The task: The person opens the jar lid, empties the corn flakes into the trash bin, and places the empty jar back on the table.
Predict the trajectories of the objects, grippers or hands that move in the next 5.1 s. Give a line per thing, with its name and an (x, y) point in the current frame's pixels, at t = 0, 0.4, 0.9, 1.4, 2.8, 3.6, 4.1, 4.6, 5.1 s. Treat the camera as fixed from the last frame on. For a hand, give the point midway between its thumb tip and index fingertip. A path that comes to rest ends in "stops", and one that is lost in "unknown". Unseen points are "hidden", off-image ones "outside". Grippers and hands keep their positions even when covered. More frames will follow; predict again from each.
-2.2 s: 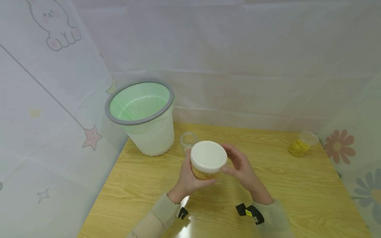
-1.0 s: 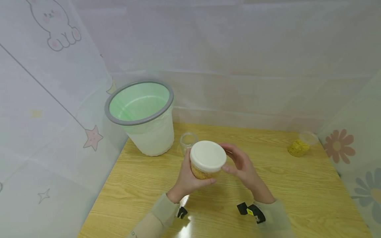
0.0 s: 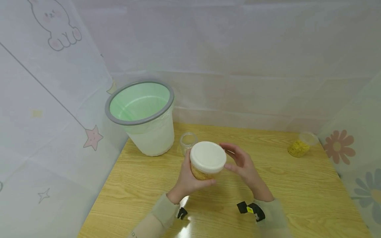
clear plastic jar: (205, 166) (207, 166) (210, 167) (207, 166) (209, 166) (206, 164) (201, 162) (196, 159) (182, 150)
white plastic lid: (208, 156) (210, 156) (213, 158) (209, 156) (222, 151) (231, 148) (234, 149) stops
left hand: (213, 164) (214, 163) (217, 165) (214, 163) (218, 168) (212, 166) (208, 165) (202, 162) (188, 153)
right hand: (226, 155) (223, 156) (219, 158) (227, 155) (228, 152) (237, 148) stops

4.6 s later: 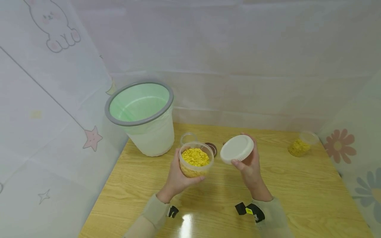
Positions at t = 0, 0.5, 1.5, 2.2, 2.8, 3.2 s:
clear plastic jar: (196, 159) (181, 151) (135, 130) (104, 118) (109, 109) (108, 108)
left hand: (201, 162) (188, 154) (141, 130) (111, 117) (112, 107) (111, 107)

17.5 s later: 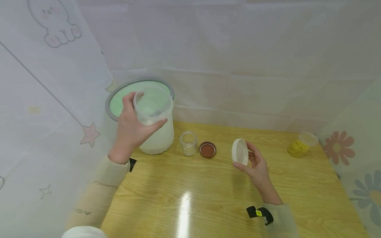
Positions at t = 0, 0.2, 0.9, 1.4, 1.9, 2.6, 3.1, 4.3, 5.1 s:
clear plastic jar: hidden (160, 108) (182, 125) (195, 135) (210, 147) (226, 156) (233, 156) (229, 151) (228, 151)
white plastic lid: hidden (241, 150) (245, 152) (247, 154) (249, 156) (255, 158) (257, 158) (254, 156) (254, 157)

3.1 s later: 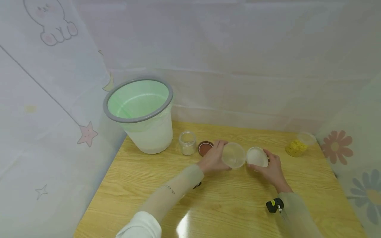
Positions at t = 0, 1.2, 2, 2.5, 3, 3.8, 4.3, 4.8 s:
left hand: (235, 156) (229, 149) (231, 148) (227, 149) (225, 157) (222, 168) (223, 167) (223, 165)
right hand: (262, 158) (260, 156) (270, 151) (288, 154) (313, 144) (324, 133) (314, 137) (310, 134)

